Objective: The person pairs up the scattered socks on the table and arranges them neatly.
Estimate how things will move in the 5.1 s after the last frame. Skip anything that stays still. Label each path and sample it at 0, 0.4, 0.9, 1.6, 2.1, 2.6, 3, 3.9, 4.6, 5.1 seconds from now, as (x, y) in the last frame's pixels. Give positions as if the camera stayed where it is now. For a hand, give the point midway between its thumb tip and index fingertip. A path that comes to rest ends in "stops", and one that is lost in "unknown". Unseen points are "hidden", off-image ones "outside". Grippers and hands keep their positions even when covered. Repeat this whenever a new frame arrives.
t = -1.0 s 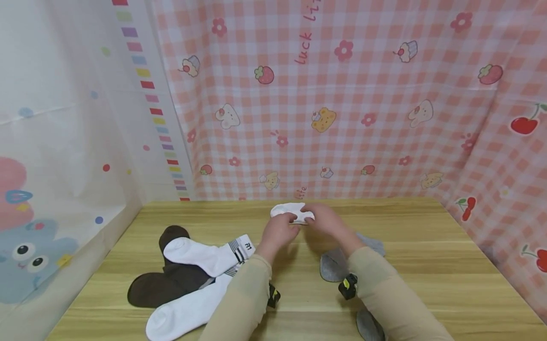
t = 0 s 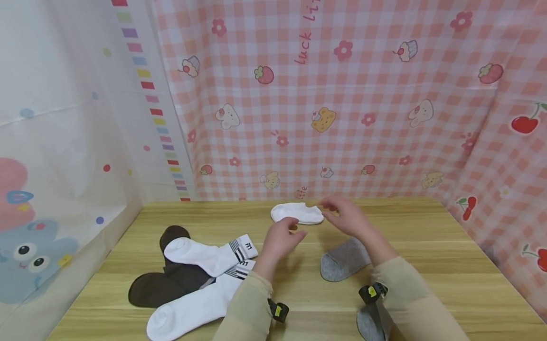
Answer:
left hand: (300, 224) (304, 229) (308, 236) (313, 244) (316, 247) (319, 249) (320, 252) (320, 261) (315, 259) (314, 249)
right hand: (318, 208) (327, 208) (338, 211) (351, 222) (356, 231) (360, 235) (360, 237) (361, 239) (360, 237) (358, 232)

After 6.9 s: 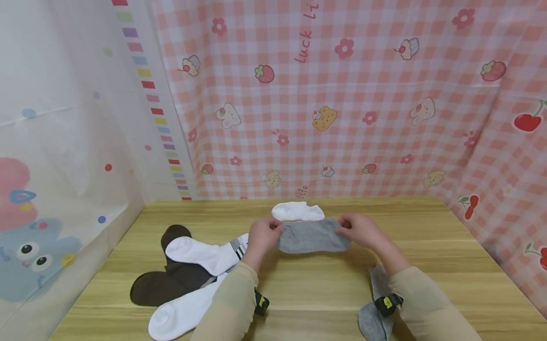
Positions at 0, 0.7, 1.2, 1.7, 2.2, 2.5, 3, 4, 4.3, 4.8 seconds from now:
gray ankle sock: (314, 236) (308, 237) (306, 241) (305, 240) stops
left hand: (281, 225) (276, 225) (276, 228) (272, 230) (271, 229) stops

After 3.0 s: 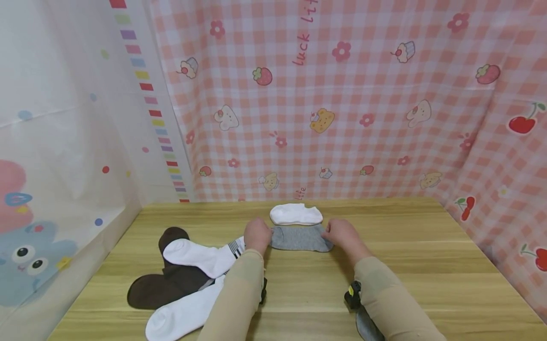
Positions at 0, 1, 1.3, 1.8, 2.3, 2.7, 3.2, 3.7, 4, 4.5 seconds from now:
left hand: (269, 230) (268, 229) (268, 228) (266, 229) (264, 230) (266, 230) (274, 226) (279, 228) (285, 228) (292, 228)

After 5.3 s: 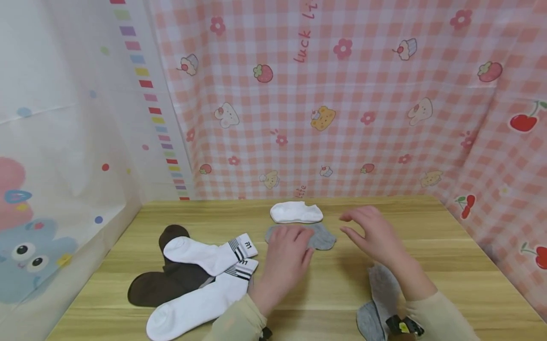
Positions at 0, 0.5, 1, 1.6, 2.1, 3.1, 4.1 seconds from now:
left hand: (310, 237) (320, 246) (334, 265) (350, 297) (354, 317) (356, 328) (359, 326)
right hand: (337, 222) (350, 227) (358, 238) (361, 254) (364, 262) (366, 272) (369, 268)

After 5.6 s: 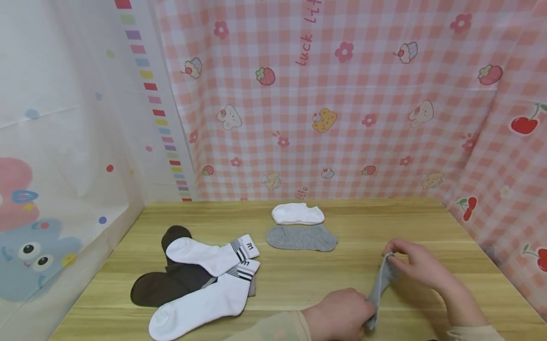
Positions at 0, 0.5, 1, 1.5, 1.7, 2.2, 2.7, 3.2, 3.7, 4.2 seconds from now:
gray ankle sock: (380, 286) (378, 278) (371, 267) (361, 264) (358, 265) (344, 257) (331, 244) (322, 236) (315, 233) (309, 233)
left hand: (356, 318) (347, 302) (333, 273) (325, 266) (327, 265) (307, 251) (294, 238) (287, 229) (281, 224) (277, 225)
right hand: (379, 253) (382, 251) (384, 247) (374, 246) (370, 246) (362, 239) (352, 228) (345, 221) (337, 218) (330, 218)

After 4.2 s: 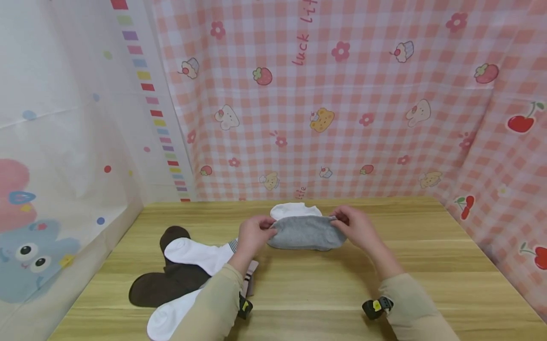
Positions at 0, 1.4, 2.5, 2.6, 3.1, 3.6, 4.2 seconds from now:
left hand: (275, 224) (271, 228) (268, 230) stops
right hand: (328, 217) (319, 221) (318, 223) (318, 223) (320, 223) (321, 220) (315, 232)

